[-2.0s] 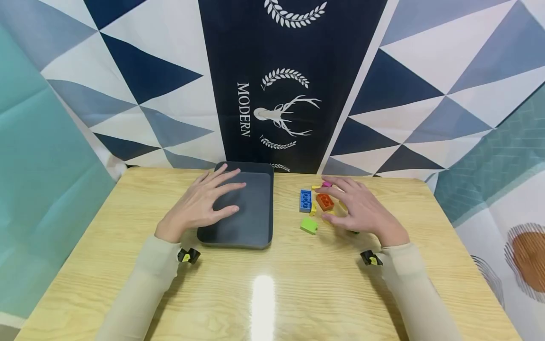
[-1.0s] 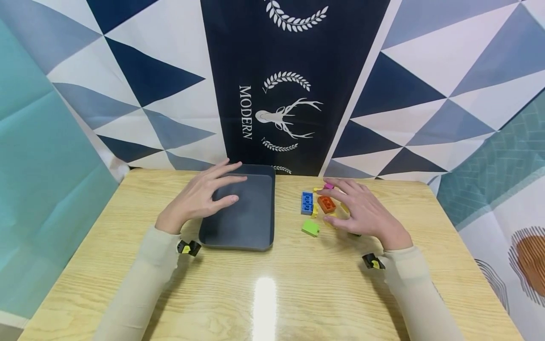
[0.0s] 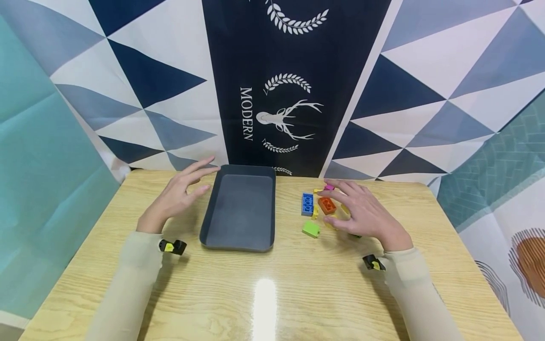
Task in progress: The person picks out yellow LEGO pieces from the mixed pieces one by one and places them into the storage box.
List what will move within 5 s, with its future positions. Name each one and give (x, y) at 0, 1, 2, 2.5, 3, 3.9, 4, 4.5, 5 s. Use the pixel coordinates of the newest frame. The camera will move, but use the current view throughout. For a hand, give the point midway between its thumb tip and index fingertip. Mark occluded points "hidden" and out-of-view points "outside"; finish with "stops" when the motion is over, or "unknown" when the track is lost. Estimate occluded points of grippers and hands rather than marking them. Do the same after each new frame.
left hand: (222, 176) (216, 175) (221, 181) (218, 183) (219, 185) (223, 196) stops

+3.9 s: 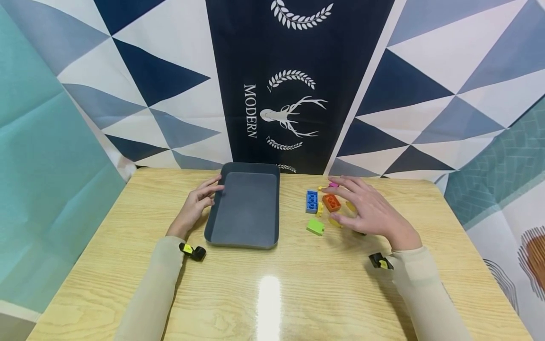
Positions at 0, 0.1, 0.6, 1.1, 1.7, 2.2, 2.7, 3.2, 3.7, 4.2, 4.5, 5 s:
right hand: (337, 203) (338, 203) (339, 203) (338, 203) (353, 196) (361, 189) (364, 188) (358, 198) (356, 204) (356, 208) (356, 210) (358, 214)

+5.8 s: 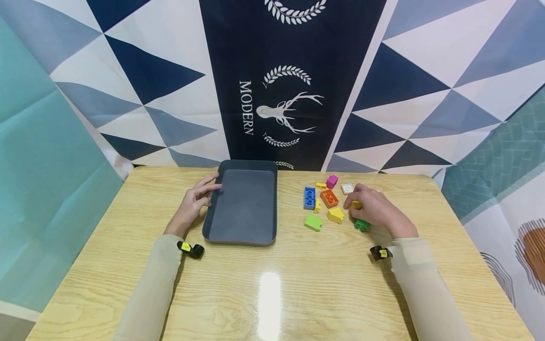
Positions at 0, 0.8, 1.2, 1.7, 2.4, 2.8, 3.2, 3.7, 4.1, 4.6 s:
yellow LEGO brick: (356, 204) (356, 204) (356, 204) (355, 202) (354, 197) (353, 194) (354, 193) (353, 192) (352, 192) (351, 185)
right hand: (357, 212) (356, 214) (355, 213) (355, 211) (354, 203) (354, 198) (354, 197) (354, 196) (353, 196) (350, 189)

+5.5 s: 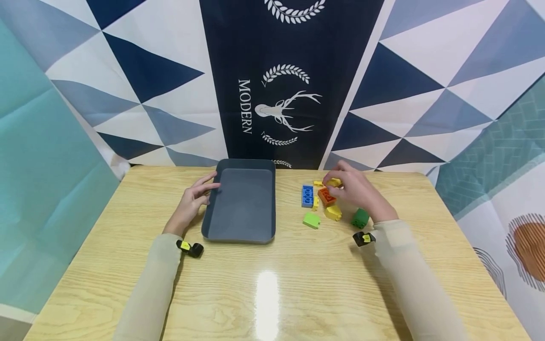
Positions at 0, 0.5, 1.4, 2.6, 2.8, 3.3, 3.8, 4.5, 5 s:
yellow LEGO brick: (335, 183) (324, 183) (309, 180) (283, 175) (278, 175) (272, 174) (258, 176) (258, 179) (258, 184)
right hand: (335, 187) (325, 187) (309, 184) (284, 180) (279, 180) (273, 179) (260, 181) (259, 185) (260, 189)

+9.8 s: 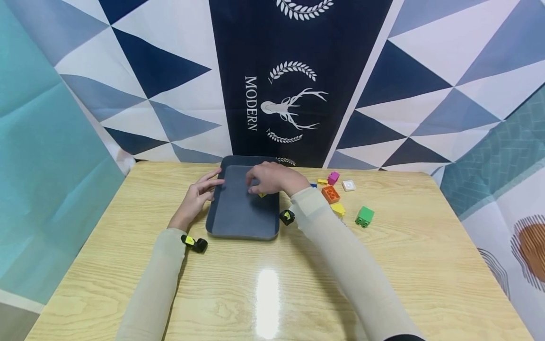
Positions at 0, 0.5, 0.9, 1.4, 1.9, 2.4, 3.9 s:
right hand: (257, 190) (254, 184) (255, 183) (259, 182) (267, 182) (275, 182) (296, 183)

